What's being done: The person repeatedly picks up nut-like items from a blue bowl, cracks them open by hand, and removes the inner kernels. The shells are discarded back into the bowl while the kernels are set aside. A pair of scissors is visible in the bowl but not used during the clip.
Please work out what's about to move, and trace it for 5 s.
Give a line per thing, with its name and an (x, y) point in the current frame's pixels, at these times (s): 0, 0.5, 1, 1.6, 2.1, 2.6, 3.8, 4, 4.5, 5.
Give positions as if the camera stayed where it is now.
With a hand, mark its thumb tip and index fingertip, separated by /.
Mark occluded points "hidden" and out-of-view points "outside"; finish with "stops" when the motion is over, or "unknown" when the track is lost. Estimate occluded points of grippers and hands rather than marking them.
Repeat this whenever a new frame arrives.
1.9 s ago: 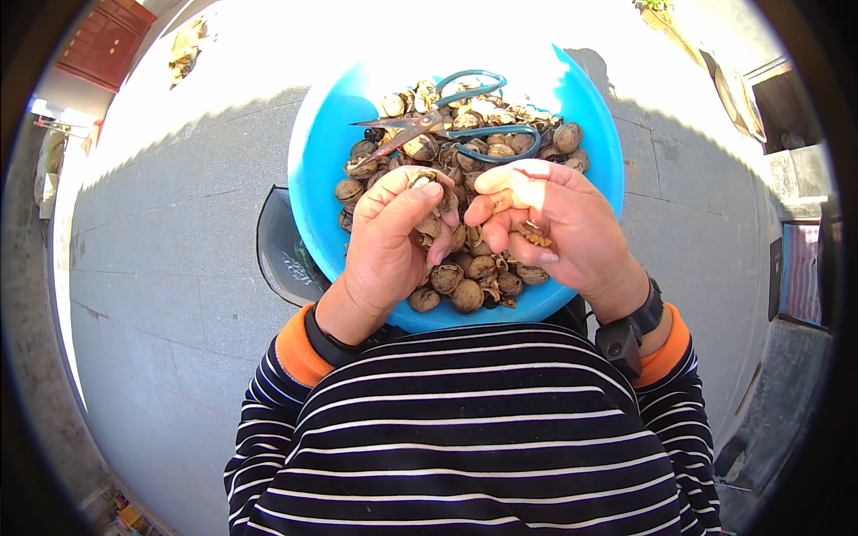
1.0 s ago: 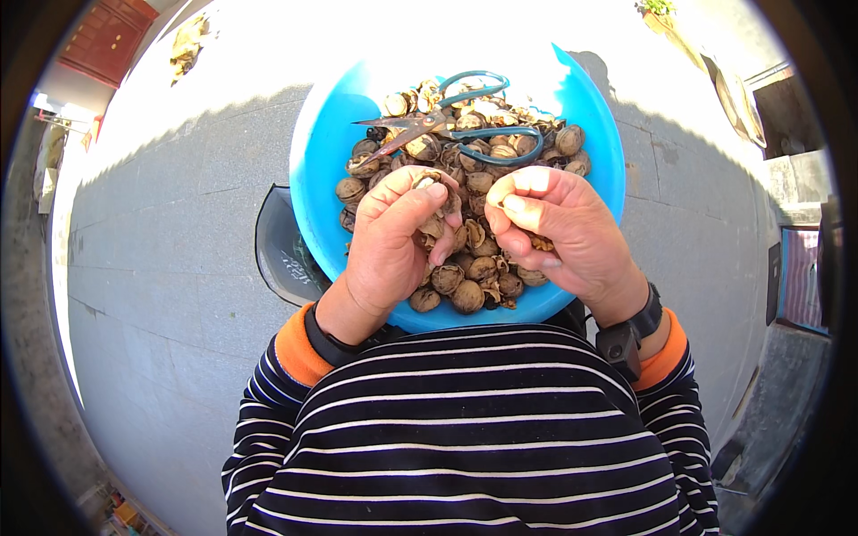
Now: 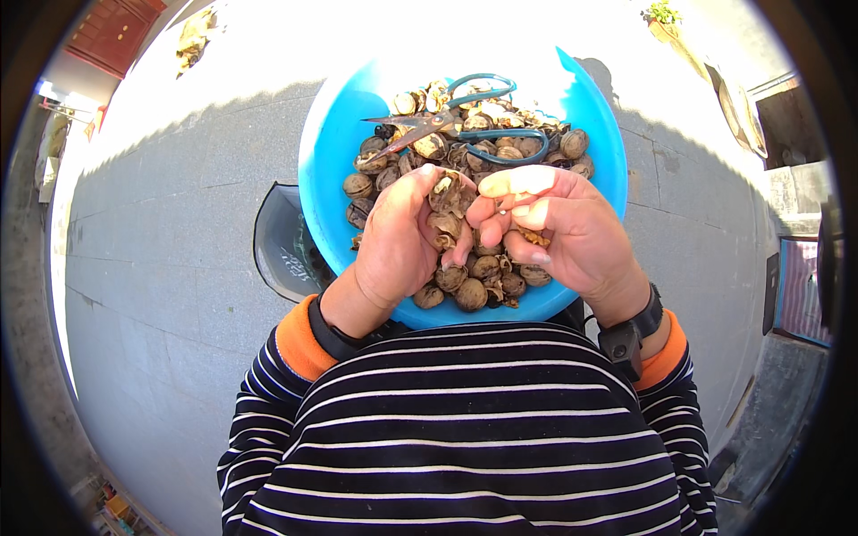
cracked walnut with shell pieces: (448, 212) (450, 213) (449, 213) (448, 213) (449, 212) (450, 212) (449, 212) (450, 211) (454, 214) (471, 197)
walnut kernel pieces: (534, 237) (533, 244) (534, 249) (535, 253) (539, 257) (541, 253) hidden hidden hidden hidden
left hand: (424, 166)/(472, 186) (427, 168)/(476, 189) (426, 169)/(472, 185) (426, 170)/(472, 188) (428, 169)/(470, 187) (427, 169)/(473, 188) (423, 167)/(473, 192) (427, 167)/(474, 191) (436, 170)/(482, 196) (462, 193)/(486, 190)
right hand: (521, 203)/(486, 193) (510, 207)/(484, 197) (511, 231)/(476, 195) (500, 219)/(473, 199) (501, 223)/(478, 216) (505, 217)/(481, 215) (577, 511)/(533, 507) (486, 420)/(459, 389) (481, 186)/(467, 154) (495, 197)/(498, 183)

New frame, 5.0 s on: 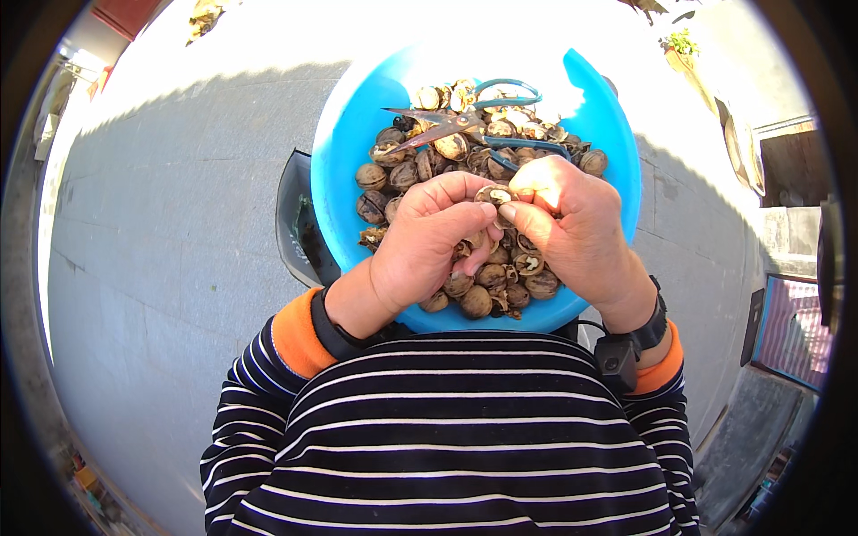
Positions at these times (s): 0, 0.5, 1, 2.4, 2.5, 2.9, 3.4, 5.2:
cracked walnut with shell pieces: (492, 204) (488, 204) (492, 204) (486, 227) (483, 229) (487, 213) (490, 210) (490, 219)
left hand: (484, 199)/(507, 199) (472, 173)/(510, 202) (484, 192)/(509, 197) (479, 227)/(500, 214) (478, 227)/(500, 214) (480, 226)/(510, 206) (482, 226)/(513, 197) (474, 189)/(505, 210)
right hand: (516, 207)/(521, 194) (505, 206)/(501, 179) (508, 202)/(497, 185) (505, 225)/(489, 207) (503, 225)/(486, 207) (506, 208)/(495, 197) (508, 201)/(497, 188) (501, 216)/(499, 194)

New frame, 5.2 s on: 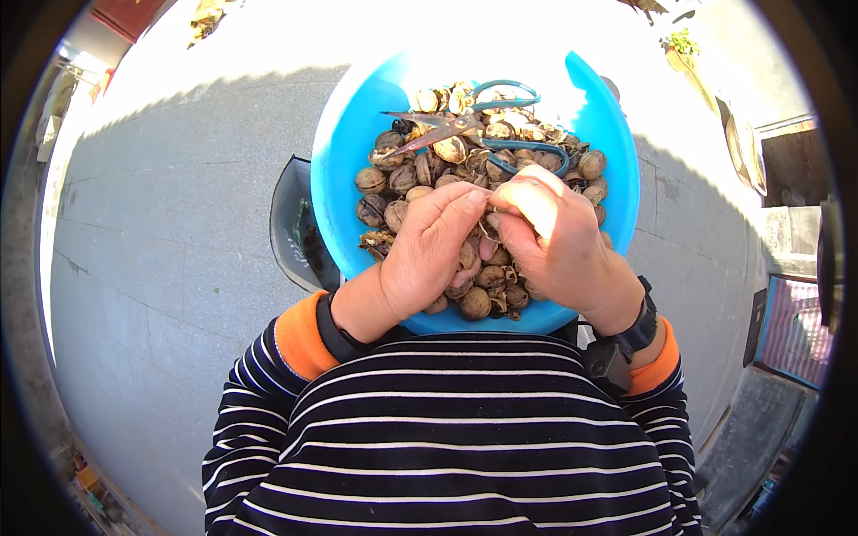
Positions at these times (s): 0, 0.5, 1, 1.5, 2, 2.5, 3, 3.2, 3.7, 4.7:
cracked walnut with shell pieces: (488, 221) (471, 217) (477, 224) (469, 226) (450, 222) (273, 208) hidden hidden hidden hidden
walnut kernel pieces: hidden hidden hidden (555, 237) (534, 244) hidden hidden hidden hidden hidden
golden walnut kernel piece: hidden hidden (509, 189) (523, 188) (516, 220) hidden hidden hidden hidden hidden
left hand: (472, 191)/(503, 212) (461, 187)/(490, 204) (461, 178)/(502, 195) (473, 191)/(493, 188) (441, 162)/(471, 172) (257, 192)/(276, 183) (285, 216)/(285, 198) (271, 207)/(262, 164) (447, 217)/(492, 178) (434, 222)/(471, 185)
right hand: (500, 218)/(497, 195) (494, 230)/(486, 195) (524, 196)/(513, 178) (560, 156)/(510, 179) (517, 185)/(497, 208) (472, 256)/(468, 269) (475, 254)/(470, 265) (474, 254)/(468, 269) (659, 280)/(637, 300) (621, 294)/(618, 283)

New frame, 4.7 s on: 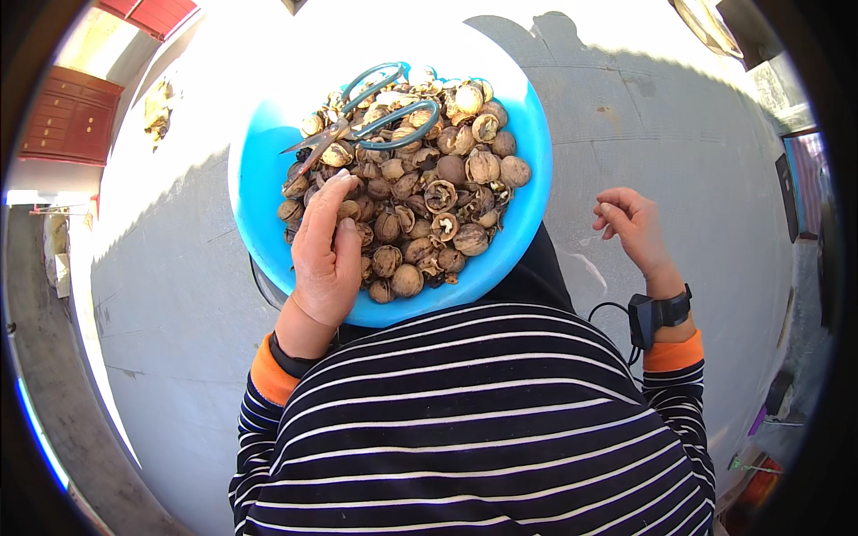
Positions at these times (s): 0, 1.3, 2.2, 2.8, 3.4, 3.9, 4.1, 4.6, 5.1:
cracked walnut half: hidden (475, 184) (378, 205) (353, 204) (371, 211) (382, 221) stops
left hand: (341, 223)/(351, 181) (353, 222)/(365, 190) (382, 228)/(363, 180) (366, 226)/(346, 180) (379, 227)/(365, 183) (394, 232)/(377, 186) (393, 230)/(377, 185) (396, 235)/(379, 190) (398, 238)/(384, 194)
right hand: (599, 212)/(593, 202) (485, 188)/(481, 179) (387, 195)/(380, 187) (400, 171)/(384, 171) (381, 208)/(378, 207) (388, 210)/(386, 207) (387, 201)/(386, 203) (390, 208)/(390, 204) (393, 213)/(393, 207)

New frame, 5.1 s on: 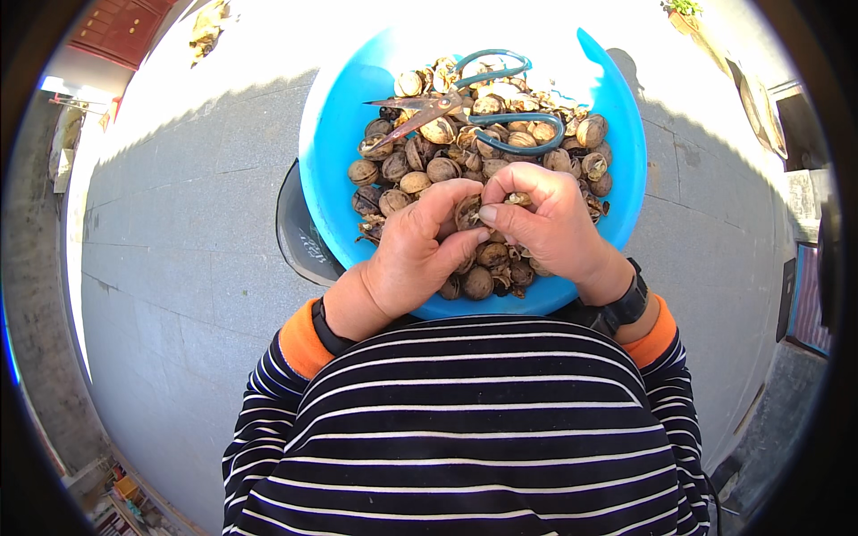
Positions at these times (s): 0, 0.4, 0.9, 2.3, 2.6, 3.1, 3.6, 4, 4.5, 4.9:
cracked walnut half: (469, 213) (474, 218) (482, 221) (423, 204) (422, 212) (429, 218) (435, 223) (425, 247) (419, 242) (415, 247)
walnut shell piece: hidden hidden hidden hidden hidden (464, 193) (466, 203) (446, 200) (429, 195) (432, 224)
left hand: (476, 239)/(478, 189) (478, 244)/(483, 196) (480, 245)/(489, 196) (437, 215)/(453, 204) (442, 218)/(453, 217) (455, 203)/(472, 183) (462, 217)/(476, 192) (449, 213)/(463, 189) (438, 194)/(456, 199) (436, 192)/(458, 206)
right hand: (485, 212)/(486, 207) (491, 212)/(497, 209) (501, 213)/(503, 214) (547, 199)/(538, 185) (501, 228)/(497, 216) (494, 215)/(485, 194) (479, 205)/(481, 200) (470, 226)/(464, 208) (593, 200)/(598, 193) (573, 198)/(576, 198)

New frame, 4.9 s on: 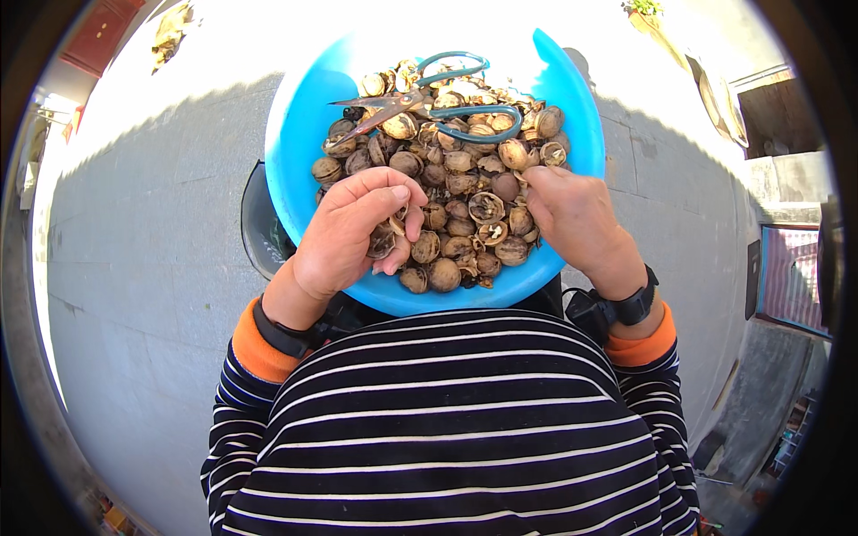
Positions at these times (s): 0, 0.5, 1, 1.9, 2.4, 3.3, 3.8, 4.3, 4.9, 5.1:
cracked walnut half: (382, 241) (387, 247) (384, 256) (384, 252) (389, 264) (387, 258) (388, 260) (388, 261) hidden hidden
pale walnut fragment: hidden hidden hidden hidden hidden hidden hidden hidden (458, 207) (440, 212)
left hand: (401, 187)/(423, 199) (415, 192)/(438, 200) (421, 228)/(431, 216) (414, 207)/(433, 210) (432, 236)/(445, 218) (426, 219)/(434, 217) (428, 220)/(436, 220) (425, 223)/(438, 220) (444, 230)/(450, 210) (446, 226)/(450, 208)
right hand: (533, 189)/(537, 189) (488, 199)/(491, 186) (540, 200)/(536, 196) (542, 241)/(543, 239) (526, 255)/(519, 246) (546, 247)/(553, 242) (548, 238)/(549, 241) (547, 247)/(546, 243) (479, 217)/(483, 214) (460, 221)/(462, 215)

